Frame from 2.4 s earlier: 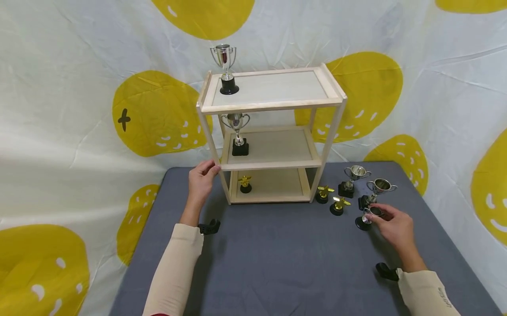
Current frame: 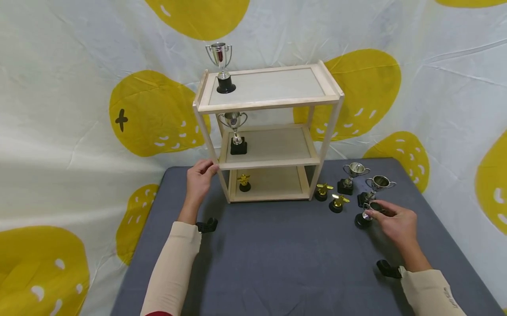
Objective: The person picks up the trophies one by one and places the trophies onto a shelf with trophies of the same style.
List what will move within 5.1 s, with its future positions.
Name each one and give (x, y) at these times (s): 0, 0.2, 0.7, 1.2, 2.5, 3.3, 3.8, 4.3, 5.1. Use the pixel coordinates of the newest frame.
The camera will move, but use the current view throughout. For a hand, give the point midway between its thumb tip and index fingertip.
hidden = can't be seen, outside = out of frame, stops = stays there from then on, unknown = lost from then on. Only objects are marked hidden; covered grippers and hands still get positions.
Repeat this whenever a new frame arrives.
silver cup trophy with round black base: (369, 213) (370, 213) (373, 212) (372, 210) (364, 206) (359, 198) (357, 194) (349, 191) (342, 185)
right hand: (376, 206) (378, 206) (381, 205) (380, 202) (371, 197) (368, 192) (364, 184) (357, 181) (349, 175)

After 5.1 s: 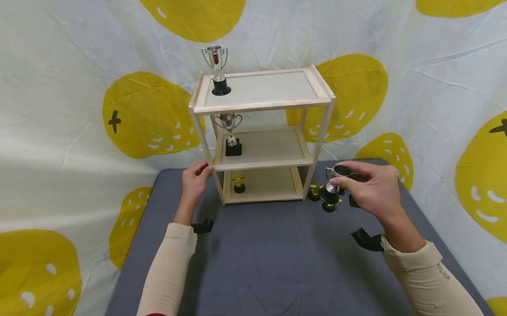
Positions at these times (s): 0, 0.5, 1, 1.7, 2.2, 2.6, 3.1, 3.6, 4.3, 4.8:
silver cup trophy with round black base: (335, 183) (329, 177) (325, 168) (319, 157) (314, 148) (311, 141) (306, 134) (301, 128) (296, 120) (293, 115)
right hand: (341, 174) (336, 167) (331, 159) (323, 148) (321, 135) (316, 128) (308, 121) (304, 114) (298, 104) (294, 97)

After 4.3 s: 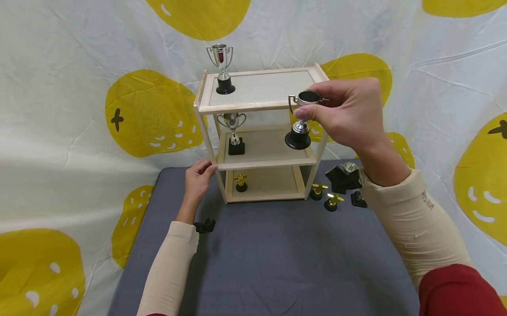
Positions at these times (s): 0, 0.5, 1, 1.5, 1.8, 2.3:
silver cup trophy with round black base: (303, 120) (300, 115) (298, 110) (294, 103) (292, 98) (289, 92)
right hand: (305, 104) (301, 97) (298, 91) (295, 84) (292, 78) (289, 70)

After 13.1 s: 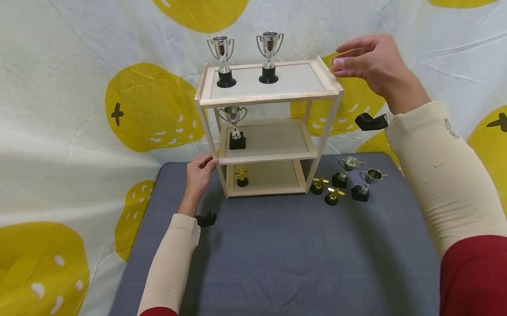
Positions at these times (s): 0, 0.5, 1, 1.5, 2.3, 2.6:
right hand: (341, 56) (356, 73) (367, 95) (371, 108) (383, 128) (386, 137)

